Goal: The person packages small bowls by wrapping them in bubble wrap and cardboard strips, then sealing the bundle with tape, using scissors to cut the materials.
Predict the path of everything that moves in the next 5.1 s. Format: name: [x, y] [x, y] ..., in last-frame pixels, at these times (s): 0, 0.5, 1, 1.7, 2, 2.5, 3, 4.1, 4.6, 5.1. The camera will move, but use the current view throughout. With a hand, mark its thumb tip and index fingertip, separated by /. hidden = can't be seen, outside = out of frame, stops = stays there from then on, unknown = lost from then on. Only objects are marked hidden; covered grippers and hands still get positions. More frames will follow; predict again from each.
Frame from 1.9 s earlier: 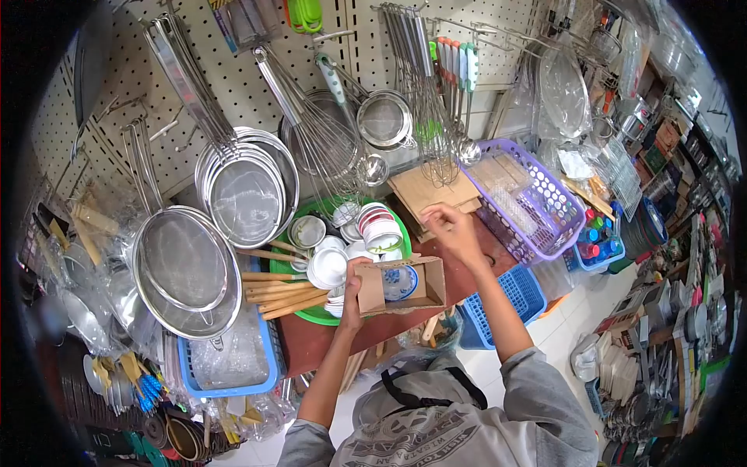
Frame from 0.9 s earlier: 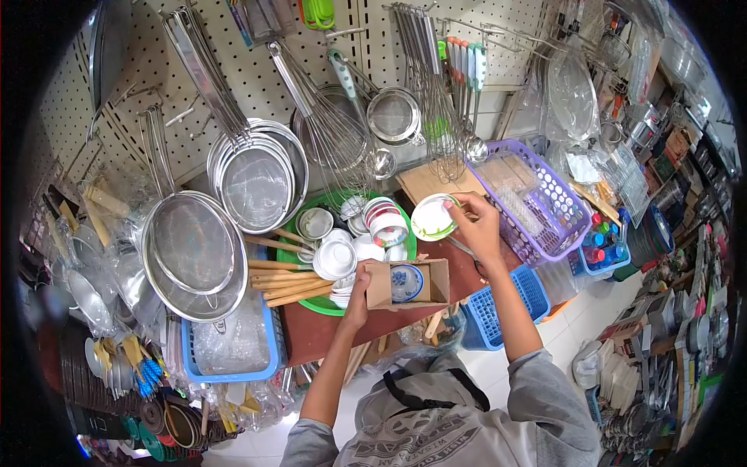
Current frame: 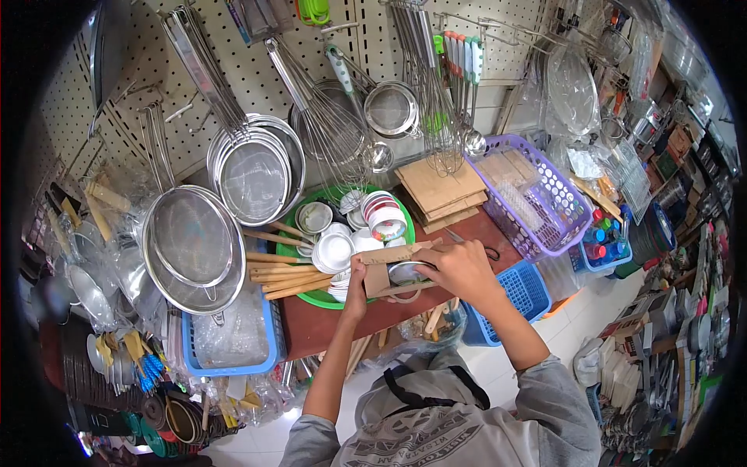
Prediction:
small white bowl with red flowers: [388, 224] [388, 224] [388, 224] [388, 224] [385, 220] [403, 222] [424, 248] [406, 275] stops
right hand: [420, 269]/[422, 258] [425, 267]/[422, 261] [412, 263]/[414, 255] [417, 218]/[412, 208] [399, 230]/[401, 218] [414, 215]/[416, 205] [440, 234]/[435, 221] [440, 221]/[437, 218] [399, 227]/[402, 216] [402, 223]/[405, 217]

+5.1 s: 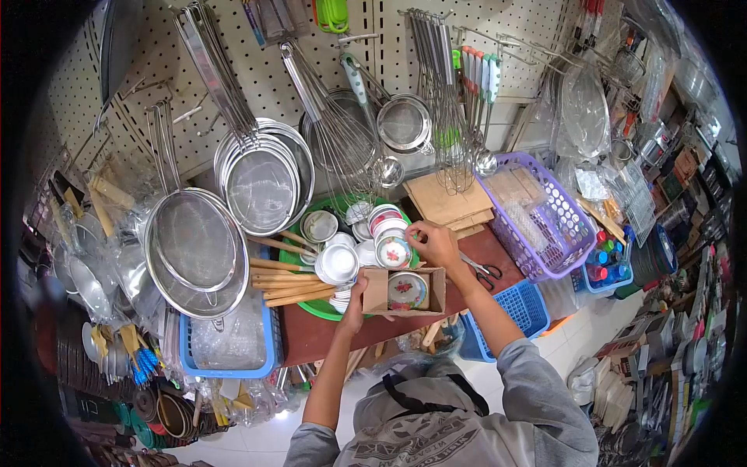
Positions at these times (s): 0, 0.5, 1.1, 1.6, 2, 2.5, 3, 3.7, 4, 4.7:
small cardboard box: [403, 292] [404, 291] [405, 290] [404, 290] [403, 290] [407, 287] [444, 283] [468, 273] [458, 274] [454, 273]
small white bowl with red flowers: [393, 251] [395, 260] [436, 233] [420, 296] [411, 299] [410, 288] [448, 281] [477, 267] [467, 270] hidden
left hand: [358, 280]/[372, 270] [362, 279]/[376, 270] [362, 277]/[377, 270] [364, 277]/[378, 271] [364, 279]/[379, 272] [367, 275]/[380, 274] [415, 265]/[417, 262] [462, 271]/[448, 260] [454, 271]/[441, 266] [454, 265]/[435, 263]
right hand: [407, 239]/[411, 232] [405, 252]/[408, 246] [457, 221]/[458, 216] [430, 281]/[432, 272] [420, 289]/[419, 280] [455, 270]/[446, 239] [463, 290]/[460, 259] [484, 283]/[479, 270] [475, 289]/[469, 276] [473, 277]/[470, 273]

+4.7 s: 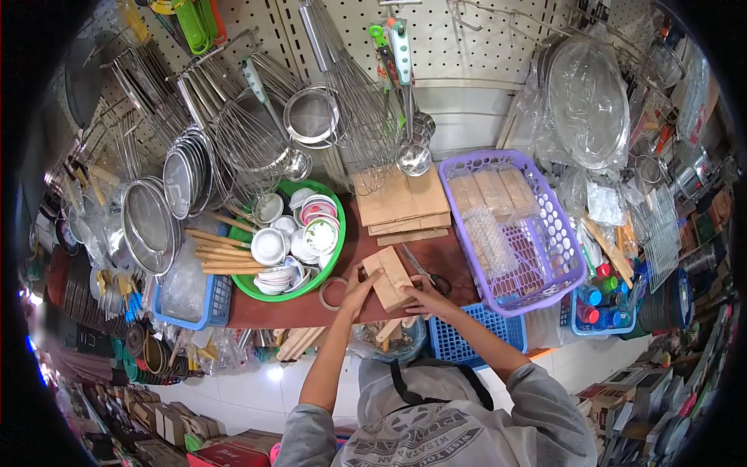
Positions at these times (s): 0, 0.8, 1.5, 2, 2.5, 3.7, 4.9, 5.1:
small cardboard box: [389, 278] [383, 270] [383, 268] [383, 262] stops
roll of clear tape: [335, 293] [335, 293] [335, 293] [336, 293] [341, 304] [333, 262] [344, 261] [345, 263]
left hand: [381, 270]/[371, 262] [383, 273]/[363, 254] [378, 281]/[364, 268] [321, 319]/[320, 302] [330, 324]/[327, 315] [298, 255]/[308, 242] [299, 249]/[321, 244] [305, 257]/[321, 248]
right hand: [401, 288]/[408, 282] [391, 284]/[407, 277] [388, 287]/[394, 278] [339, 319]/[336, 313] [338, 322]/[336, 313] [319, 278]/[312, 279] [311, 274]/[313, 288] [318, 275]/[323, 292]

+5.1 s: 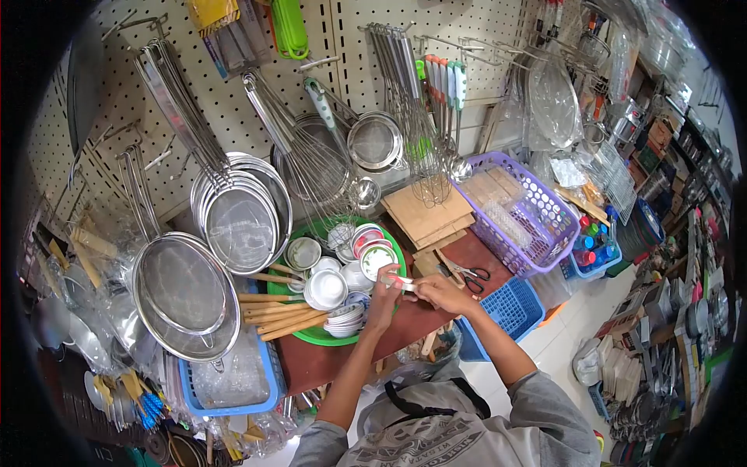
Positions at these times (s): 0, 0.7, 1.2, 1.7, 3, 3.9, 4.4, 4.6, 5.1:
left hand: [396, 278]/[399, 267] [399, 284]/[400, 269] [392, 281]/[397, 264] [389, 283]/[392, 264] [389, 283]/[395, 266] [398, 285]/[403, 268] [400, 286]/[403, 270] [411, 292]/[401, 268] [402, 288]/[400, 268]
right hand: [417, 288]/[424, 303] [421, 299]/[423, 309] [419, 299]/[421, 309] [412, 298]/[414, 306] [410, 295]/[408, 303] [420, 300]/[418, 303] stops

